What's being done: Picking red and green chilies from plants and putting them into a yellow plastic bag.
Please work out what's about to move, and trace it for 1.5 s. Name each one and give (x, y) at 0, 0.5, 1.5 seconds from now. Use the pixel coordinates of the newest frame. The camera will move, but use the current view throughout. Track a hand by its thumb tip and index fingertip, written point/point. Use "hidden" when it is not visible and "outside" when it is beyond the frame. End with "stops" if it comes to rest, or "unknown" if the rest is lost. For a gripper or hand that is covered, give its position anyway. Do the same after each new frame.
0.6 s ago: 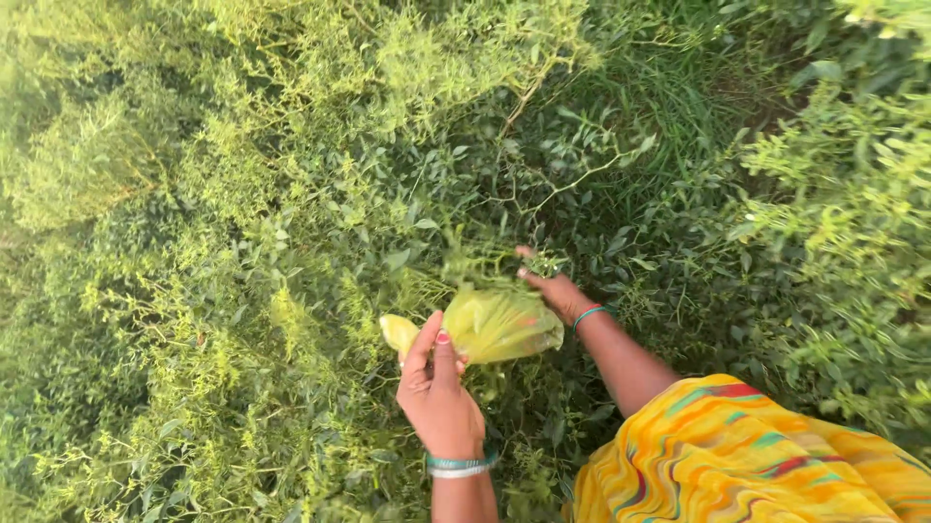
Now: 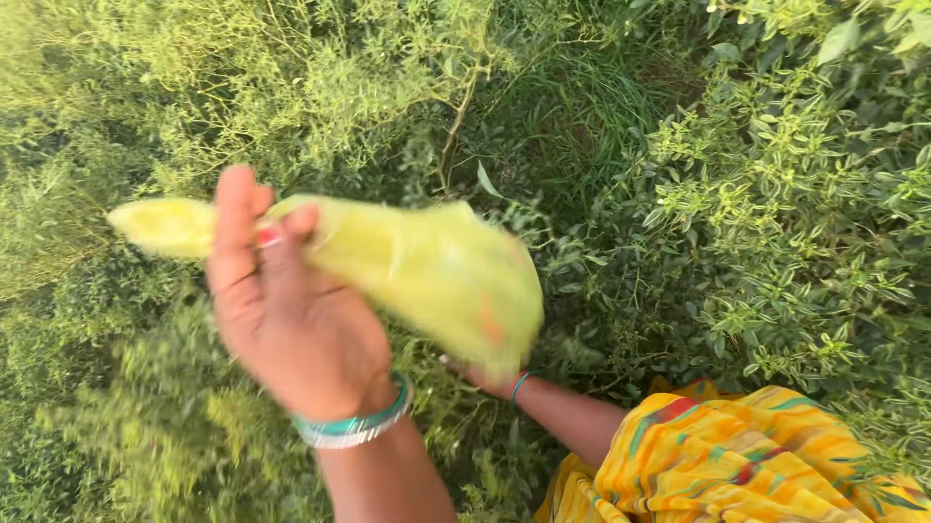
yellow plastic bag: (415, 272) (427, 267) (424, 296)
left hand: (277, 229)/(237, 183) (397, 299)/(382, 282) (393, 348)/(380, 329)
right hand: (443, 359)/(443, 328) (436, 366)/(440, 325) (506, 300)/(495, 305)

